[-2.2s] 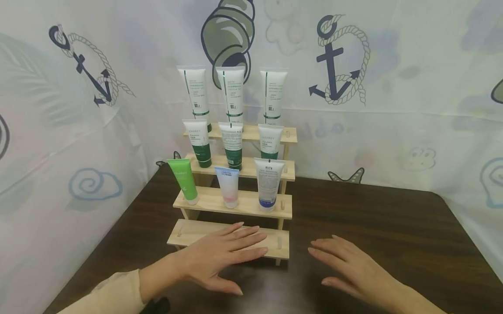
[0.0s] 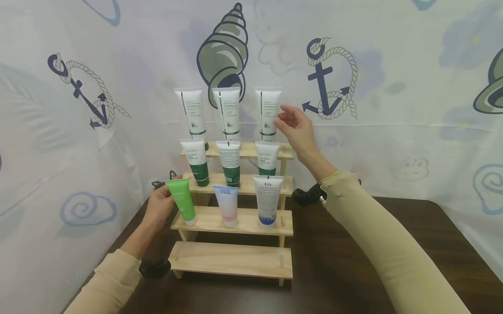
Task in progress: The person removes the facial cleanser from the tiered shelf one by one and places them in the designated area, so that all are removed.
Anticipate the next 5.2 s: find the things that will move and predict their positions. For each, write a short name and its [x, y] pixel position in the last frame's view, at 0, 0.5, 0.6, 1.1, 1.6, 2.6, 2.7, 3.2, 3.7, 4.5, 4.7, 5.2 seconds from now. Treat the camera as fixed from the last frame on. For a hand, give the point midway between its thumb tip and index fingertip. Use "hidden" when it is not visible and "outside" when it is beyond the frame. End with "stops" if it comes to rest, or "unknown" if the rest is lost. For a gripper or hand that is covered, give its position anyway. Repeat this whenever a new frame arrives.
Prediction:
white cleanser tube with green cap: [268, 118] [268, 118] [268, 118] [277, 115] [319, 123] [333, 195] [332, 199] [328, 210] [330, 214] stops
right hand: [271, 114] [264, 115] [264, 116] [273, 114] [314, 122] [328, 190] [328, 193] [325, 205] [325, 208] stops

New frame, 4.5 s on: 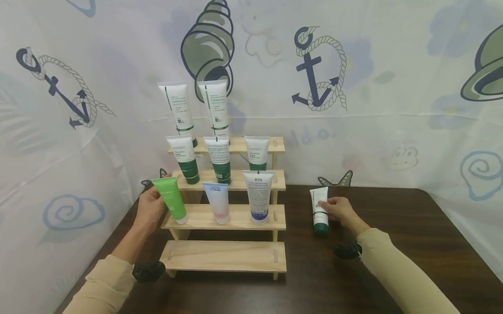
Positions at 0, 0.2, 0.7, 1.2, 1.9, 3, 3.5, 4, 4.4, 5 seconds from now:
right hand: [316, 203] [316, 204] [316, 204] [317, 205] [327, 193] [258, 99] [226, 92] [218, 92] [212, 97] [212, 100]

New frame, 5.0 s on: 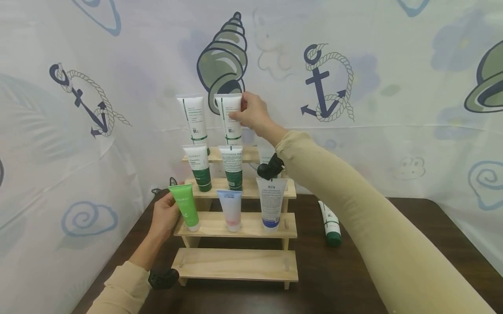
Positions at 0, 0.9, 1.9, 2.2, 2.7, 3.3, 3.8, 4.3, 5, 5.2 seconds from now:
white cleanser tube with green cap: [231, 122] [301, 90] [368, 199] [366, 212] [360, 218] stops
right hand: [227, 110] [300, 77] [365, 184] [361, 196] [356, 203] [353, 206] [353, 206] [354, 207] [364, 190] [361, 169]

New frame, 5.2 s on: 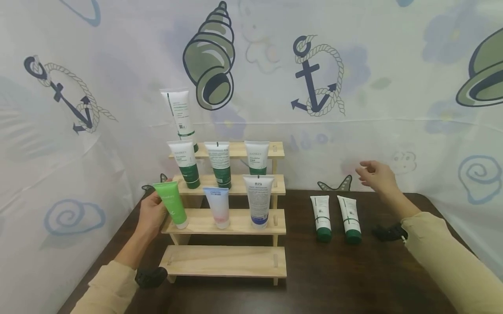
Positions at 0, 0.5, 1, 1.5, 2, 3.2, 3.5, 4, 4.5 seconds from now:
white cleanser tube with green cap: [182, 120] [182, 120] [182, 120] [182, 120] [182, 120] [182, 120] [184, 119] [188, 110] [209, 87]
right hand: [351, 166] [315, 126] [255, 98] [205, 94] [188, 98] [175, 106] [177, 107] [182, 95] [205, 71]

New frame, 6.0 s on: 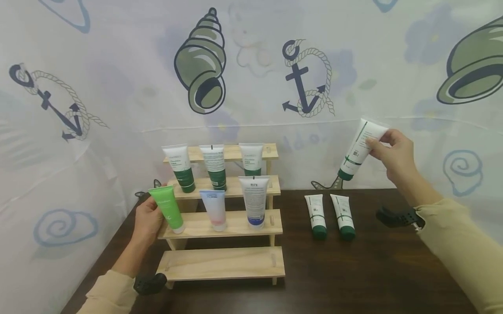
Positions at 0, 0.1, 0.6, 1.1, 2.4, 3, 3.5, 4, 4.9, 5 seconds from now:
white cleanser tube with green cap: [360, 149] [363, 155] [373, 185] [370, 204] [364, 210] [365, 209] [366, 209] [370, 203] stops
right hand: [362, 136] [365, 141] [372, 171] [367, 190] [362, 201] [363, 201] [365, 203] [364, 185] [306, 149] [298, 148]

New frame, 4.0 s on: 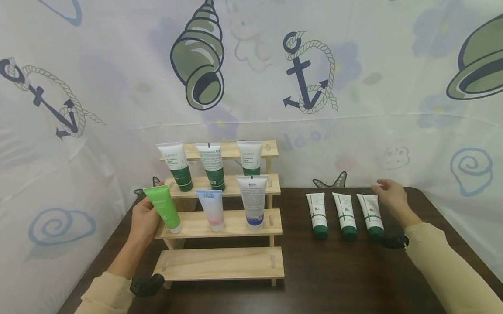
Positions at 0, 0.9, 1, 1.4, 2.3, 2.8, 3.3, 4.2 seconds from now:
short white and dark green cleanser tube: [251, 163] [251, 163] [251, 163] [251, 163] [251, 163] [255, 161] [283, 156] [367, 171]
right hand: [368, 184] [307, 147] [299, 146] [271, 146] [248, 153] [253, 152] [283, 145] [367, 157]

